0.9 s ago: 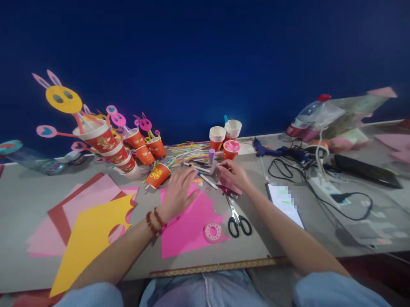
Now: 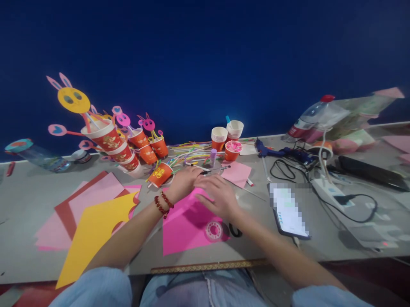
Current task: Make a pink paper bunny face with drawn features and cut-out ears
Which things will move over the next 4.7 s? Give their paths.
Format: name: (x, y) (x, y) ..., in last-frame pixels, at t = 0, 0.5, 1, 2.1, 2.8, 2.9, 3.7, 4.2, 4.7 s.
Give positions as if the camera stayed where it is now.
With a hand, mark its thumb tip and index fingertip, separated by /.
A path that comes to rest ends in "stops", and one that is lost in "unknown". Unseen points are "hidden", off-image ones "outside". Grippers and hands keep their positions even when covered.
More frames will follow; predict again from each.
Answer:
black-tipped pen with grey barrel: (205, 171) (203, 169) (224, 178) (250, 209) (236, 215) (235, 215) (246, 249) (240, 266) (236, 268)
black pen cap: hidden hidden (202, 180) (187, 168) stops
left hand: (203, 178)/(204, 175) (198, 174)/(199, 173) (205, 184)/(207, 181) (208, 211)/(208, 202) (218, 240)/(215, 223) (218, 240)/(215, 222) (219, 239)/(216, 226) (218, 236)/(216, 226) (217, 236)/(216, 226)
right hand: (194, 195)/(190, 192) (207, 163)/(207, 167) (209, 178)/(206, 182) (236, 206)/(236, 207) (226, 216)/(225, 222) (225, 216)/(224, 221) (235, 242)/(231, 245) (230, 257)/(223, 256) (226, 255)/(217, 256)

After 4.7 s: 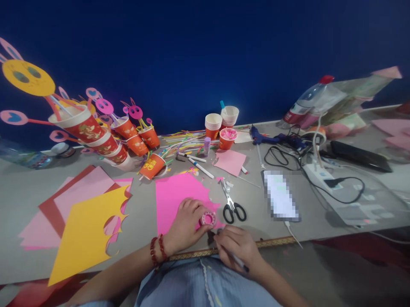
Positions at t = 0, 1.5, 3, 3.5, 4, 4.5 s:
black-tipped pen with grey barrel: (231, 253) (223, 221) (193, 204) (194, 202) (206, 191) (227, 200)
left hand: (212, 224)/(211, 214) (213, 253)/(214, 227) (212, 258)/(212, 229) stops
right hand: (221, 242)/(212, 244) (219, 219)/(209, 211) (192, 211)/(197, 216) (193, 209)/(197, 213) (203, 198)/(207, 203) (219, 203)/(220, 211)

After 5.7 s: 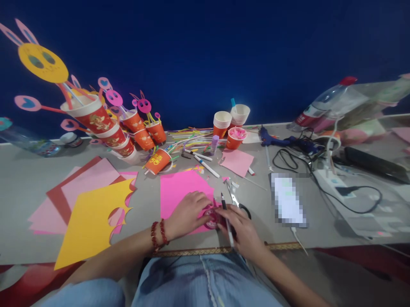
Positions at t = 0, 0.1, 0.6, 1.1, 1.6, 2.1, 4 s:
black-tipped pen with grey barrel: (227, 222) (227, 222) (235, 227) (221, 253) (220, 253) (238, 242) (193, 208)
left hand: (216, 217)/(211, 211) (217, 219)/(211, 211) (215, 216)/(215, 204) (213, 216)/(212, 202) stops
right hand: (223, 222)/(215, 212) (223, 222)/(215, 212) (229, 223)/(219, 213) (212, 243)/(207, 239) (213, 241)/(206, 240) (229, 232)/(218, 222) (194, 216)/(198, 218)

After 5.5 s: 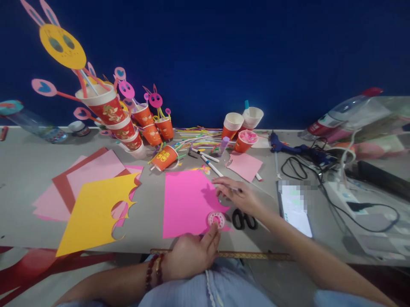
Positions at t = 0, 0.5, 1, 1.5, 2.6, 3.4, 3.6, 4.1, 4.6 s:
small tape roll: (216, 220) (218, 214) (201, 167) hidden hidden (202, 159) stops
black-tipped pen with grey barrel: (231, 188) (235, 215) (247, 220) (251, 222) (260, 218) (265, 209) (261, 209) (258, 205) (254, 205)
black pen cap: (193, 154) (193, 154) (193, 154) hidden hidden (220, 185) (225, 190) (228, 199) (228, 202)
left hand: (213, 254)/(218, 232) (208, 217)/(215, 216) (195, 170)/(199, 169) (197, 163)/(202, 160) (200, 152)/(199, 146) (220, 185)/(227, 184) (220, 189)/(227, 190) (224, 198)/(232, 198) (225, 199)/(232, 201)
right hand: (220, 186)/(213, 187) (234, 215)/(222, 203) (240, 216)/(231, 205) (244, 216)/(235, 205) (253, 211)/(244, 205) (257, 200)/(251, 200) (252, 200)/(247, 200) (248, 197)/(242, 201) (246, 195)/(241, 201)

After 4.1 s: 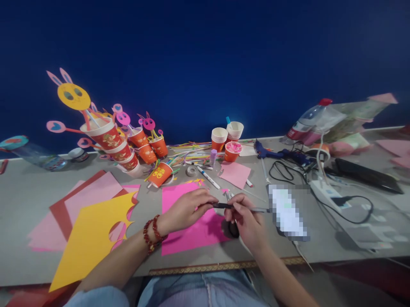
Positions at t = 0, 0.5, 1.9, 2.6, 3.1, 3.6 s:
bright pink paper sheet: (191, 223) (191, 223) (191, 216) (214, 205) (174, 184) (174, 183)
black-tipped pen with grey barrel: (244, 208) (242, 209) (206, 170) hidden hidden hidden
left hand: (213, 205)/(220, 205) (215, 206)/(222, 208) (189, 246)/(197, 221) (169, 232)/(170, 222) (184, 209)/(194, 230) (186, 210)/(199, 221)
right hand: (234, 202)/(230, 207) (232, 200)/(229, 206) (225, 222)/(219, 219) (250, 217)/(246, 208) (234, 214)/(232, 205) (246, 228)/(247, 225)

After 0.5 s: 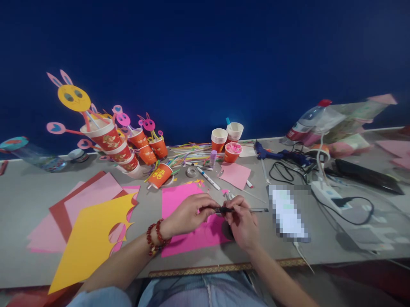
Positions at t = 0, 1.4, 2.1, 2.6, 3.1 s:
bright pink paper sheet: (191, 223) (191, 217) (215, 207) (174, 185) (174, 185)
black-tipped pen with grey barrel: (242, 210) (207, 171) hidden hidden hidden
left hand: (215, 207)/(222, 209) (189, 247)/(198, 222) (170, 232)/(171, 222) (185, 210)/(194, 230) (186, 210)/(199, 221)
right hand: (233, 201)/(230, 207) (226, 222)/(219, 220) (251, 218)/(246, 209) (234, 215)/(233, 206) (246, 229)/(248, 226)

